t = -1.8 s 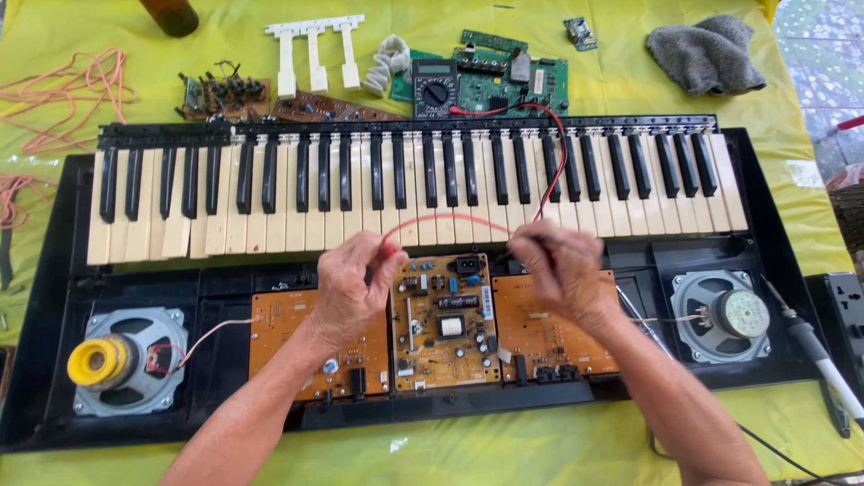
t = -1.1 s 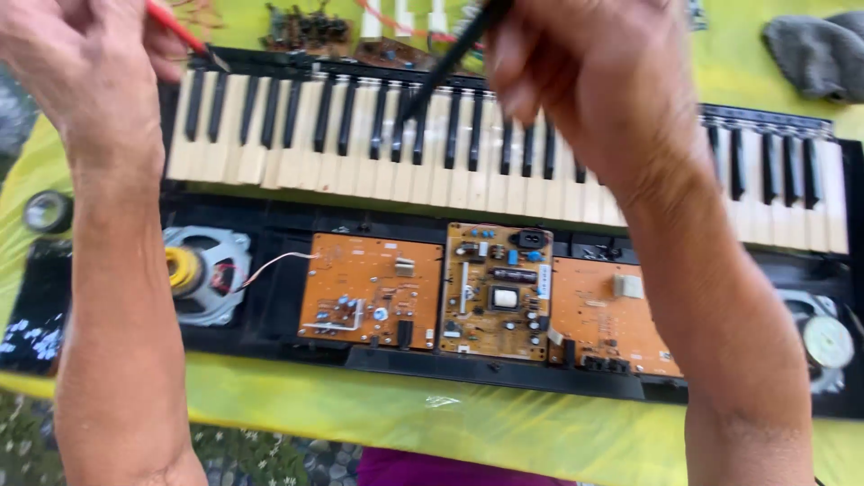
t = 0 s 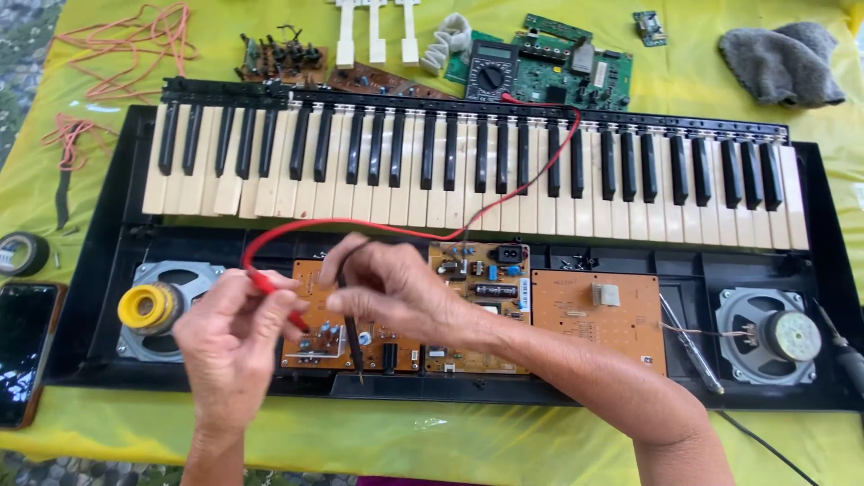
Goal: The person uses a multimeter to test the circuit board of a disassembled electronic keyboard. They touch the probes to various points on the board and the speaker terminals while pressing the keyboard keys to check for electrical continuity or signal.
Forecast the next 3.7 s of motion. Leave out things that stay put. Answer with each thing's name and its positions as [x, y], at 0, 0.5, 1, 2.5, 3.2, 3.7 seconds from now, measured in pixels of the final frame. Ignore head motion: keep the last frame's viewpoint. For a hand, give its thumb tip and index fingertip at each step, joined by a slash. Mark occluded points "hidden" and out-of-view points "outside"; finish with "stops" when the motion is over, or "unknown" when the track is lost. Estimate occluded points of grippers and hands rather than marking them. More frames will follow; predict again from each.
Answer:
red multimeter probe with lead: [277, 300] [331, 341] [377, 367] [250, 324] [348, 249] [356, 232]
black multimeter probe with lead: [351, 331] [347, 414] [402, 380] hidden [573, 254] [653, 244]
left hand: [291, 291]/[292, 287] [336, 360]/[335, 321] [378, 376]/[379, 346] [253, 337]/[264, 320] [355, 260]/[359, 248] [362, 244]/[366, 232]
right hand: [326, 303]/[344, 304] [342, 434]/[342, 409] [374, 346]/[384, 358] unknown

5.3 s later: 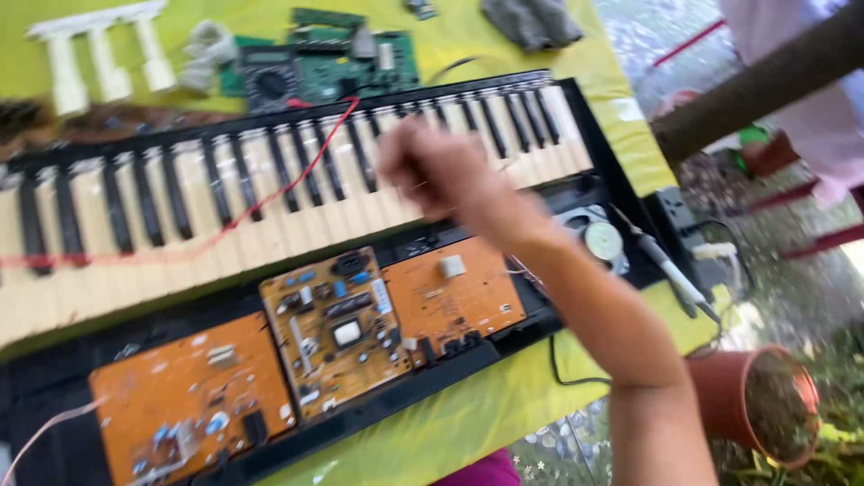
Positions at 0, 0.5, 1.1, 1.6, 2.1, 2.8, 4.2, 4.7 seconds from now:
black multimeter probe with lead: hidden hidden [92, 379] outside outside outside outside outside
right hand: [407, 150]/[395, 161] [195, 312]/[144, 314] [78, 406]/[65, 413] outside outside outside outside outside

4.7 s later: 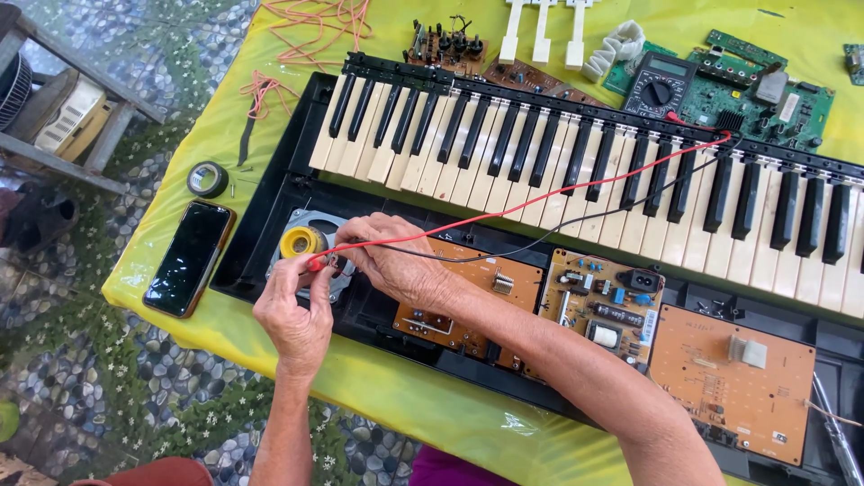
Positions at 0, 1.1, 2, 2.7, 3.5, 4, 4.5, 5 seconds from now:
red multimeter probe with lead: [316, 263] [321, 257] [321, 250] [450, 162] [694, 280] [859, 401] outside outside
black multimeter probe with lead: [344, 250] [344, 250] [405, 214] [846, 329] outside outside outside outside
left hand: [327, 264]/[316, 255] [333, 262]/[323, 256] [337, 252]/[325, 244] [451, 152]/[448, 138] [702, 296]/[706, 283] outside outside outside
right hand: [337, 247]/[343, 243] [332, 249]/[341, 243] [385, 227]/[385, 232] outside/[835, 307] outside outside outside outside

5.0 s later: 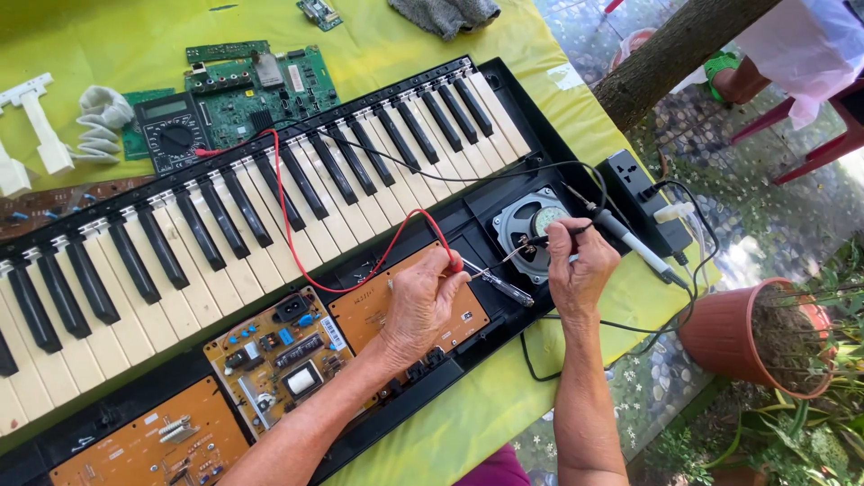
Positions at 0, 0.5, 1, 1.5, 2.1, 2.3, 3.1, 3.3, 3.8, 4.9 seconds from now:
red multimeter probe with lead: [456, 261] [457, 264] [459, 262] [461, 265] [467, 274] [468, 275] [555, 355] [636, 363] [687, 427] [617, 378]
black multimeter probe with lead: [556, 235] [558, 237] [558, 238] [555, 236] [557, 237] [556, 239] [583, 326] [684, 333] [685, 365] [593, 370]
left hand: [470, 273]/[462, 270] [472, 273]/[464, 273] [472, 272]/[464, 273] [473, 274]/[466, 272] [477, 280]/[470, 280] [477, 280]/[471, 282] [547, 384]/[521, 362] [513, 375]/[495, 356] [453, 284]/[457, 235] [420, 239]/[422, 245]
right hand: [557, 220]/[550, 229] [558, 220]/[554, 229] [560, 221]/[554, 230] [557, 219]/[553, 229] [561, 220]/[555, 230] [559, 220]/[555, 230] [548, 338]/[535, 330] [642, 322]/[637, 309] [655, 373]/[641, 314] [532, 399]/[666, 363]

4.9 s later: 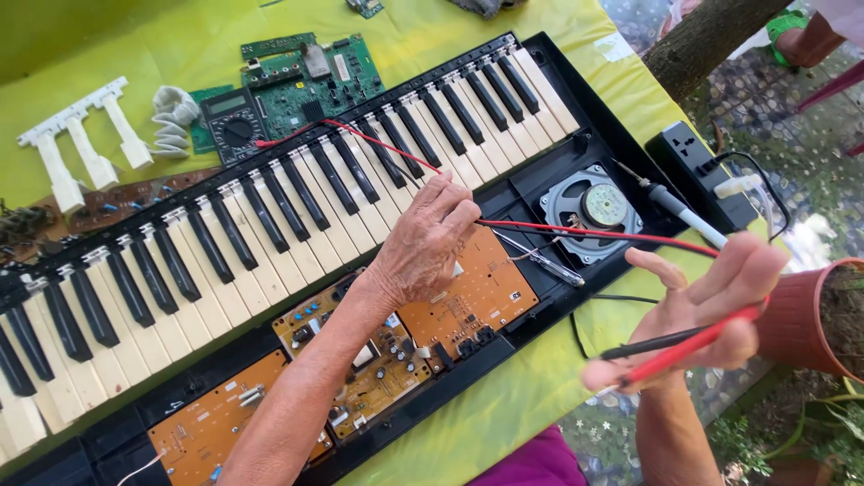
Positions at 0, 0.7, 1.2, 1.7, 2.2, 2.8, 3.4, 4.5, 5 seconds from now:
red multimeter probe with lead: [682, 351] [643, 357] [650, 311] [664, 172] hidden hidden [727, 255] [632, 120] [599, 155]
black multimeter probe with lead: [655, 343] [646, 345] [638, 346] [619, 189] hidden hidden hidden [668, 117] [610, 164]
left hand: [472, 218]/[474, 224] [446, 218]/[442, 217] [472, 215]/[462, 218] [435, 218]/[427, 224] [473, 232]/[470, 218] [460, 220]/[445, 222] [426, 184]/[442, 177] [424, 111]/[409, 81] [403, 123]/[395, 111]
right hand: [589, 373]/[738, 334] [639, 265]/[655, 214] [713, 309]/[736, 209] [611, 283]/[619, 186] unknown

